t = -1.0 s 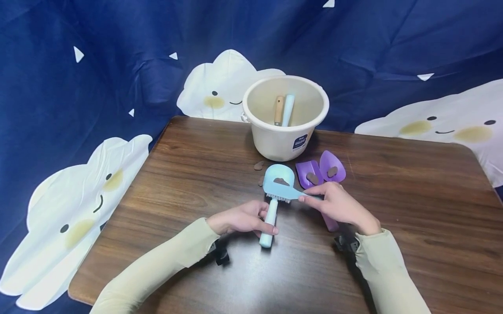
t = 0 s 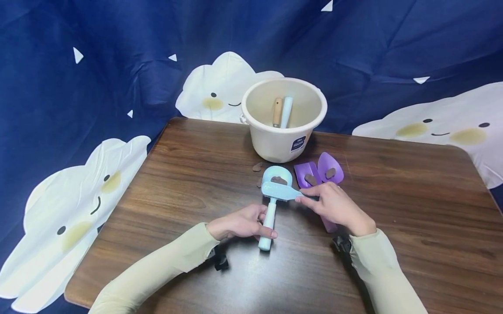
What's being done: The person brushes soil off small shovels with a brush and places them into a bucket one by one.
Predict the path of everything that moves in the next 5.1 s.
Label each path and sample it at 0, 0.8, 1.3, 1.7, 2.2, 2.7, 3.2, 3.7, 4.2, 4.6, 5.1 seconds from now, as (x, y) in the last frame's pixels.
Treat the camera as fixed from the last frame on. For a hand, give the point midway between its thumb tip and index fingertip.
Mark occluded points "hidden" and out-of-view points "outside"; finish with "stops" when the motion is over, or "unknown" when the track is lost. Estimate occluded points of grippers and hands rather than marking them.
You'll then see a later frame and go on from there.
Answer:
light blue brush: (289, 193) (289, 190) (292, 184) (293, 179) (299, 173) (290, 195) (290, 196) (294, 181) (296, 176) (289, 194) (289, 188)
right hand: (303, 197) (303, 193) (305, 189) (305, 182) (309, 182) (303, 198) (302, 201) (308, 185) (309, 182) (304, 200) (303, 190)

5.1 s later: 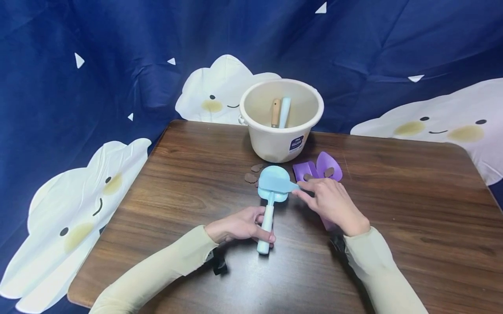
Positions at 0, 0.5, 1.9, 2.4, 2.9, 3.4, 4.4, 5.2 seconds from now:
light blue brush: (287, 187) (294, 170) (299, 175) (297, 179) (295, 190) (299, 176) (286, 191) (298, 173)
left hand: (280, 233) (279, 233) (276, 231) (276, 225) (274, 224) (273, 227) stops
right hand: (301, 189) (306, 177) (311, 181) (310, 184) (307, 194) (312, 181) (300, 196) (310, 180)

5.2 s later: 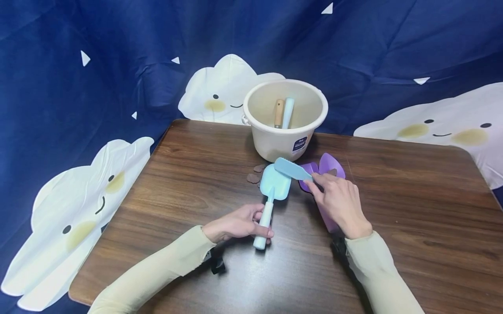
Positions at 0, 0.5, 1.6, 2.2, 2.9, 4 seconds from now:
light blue brush: (301, 174) (289, 190) (296, 179) (301, 171) (316, 166) (310, 172)
left hand: (277, 229) (277, 225) (277, 231) (278, 230) (275, 220) (274, 210)
right hand: (314, 181) (301, 195) (309, 183) (315, 178) (329, 174) (323, 179)

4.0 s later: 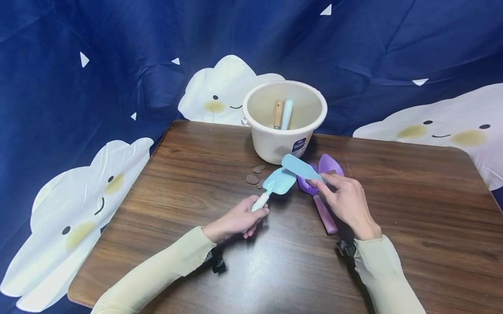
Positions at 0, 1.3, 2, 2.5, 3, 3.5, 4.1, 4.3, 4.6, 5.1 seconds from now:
light blue shovel: (269, 192) (273, 200) (271, 197) (275, 203) (274, 196) (274, 199) (276, 201) stops
light blue brush: (309, 173) (283, 195) (283, 186) (301, 167) (298, 177) (293, 193) (303, 176) (306, 168) (301, 172) (284, 195)
left hand: (273, 211) (283, 225) (279, 224) (281, 231) (284, 224) (286, 225) (285, 231) (285, 234) (286, 231) (286, 229)
right hand: (322, 180) (297, 198) (297, 190) (313, 172) (311, 183) (308, 197) (314, 181) (317, 175) (312, 177) (298, 197)

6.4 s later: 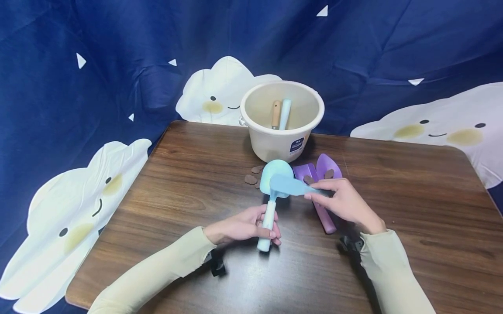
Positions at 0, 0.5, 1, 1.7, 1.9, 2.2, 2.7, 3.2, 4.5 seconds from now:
light blue brush: (299, 188) (300, 193) (303, 177) (290, 185) (285, 195) (289, 181) (305, 167) (298, 193) (317, 170)
right hand: (312, 194) (310, 197) (312, 184) (304, 190) (299, 198) (302, 188) (315, 176) (309, 196) (328, 178)

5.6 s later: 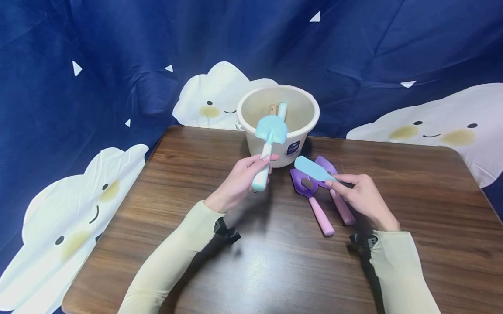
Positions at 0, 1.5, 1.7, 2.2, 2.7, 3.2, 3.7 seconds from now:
light blue shovel: (268, 145) (292, 121) stops
light blue brush: (321, 174) (332, 170) (334, 170) (339, 169) (338, 171) stops
left hand: (279, 159) (280, 162) (289, 175) (318, 214) (325, 217) (323, 221) (317, 226)
right hand: (332, 182) (344, 180) (346, 179) (351, 179) (350, 180) stops

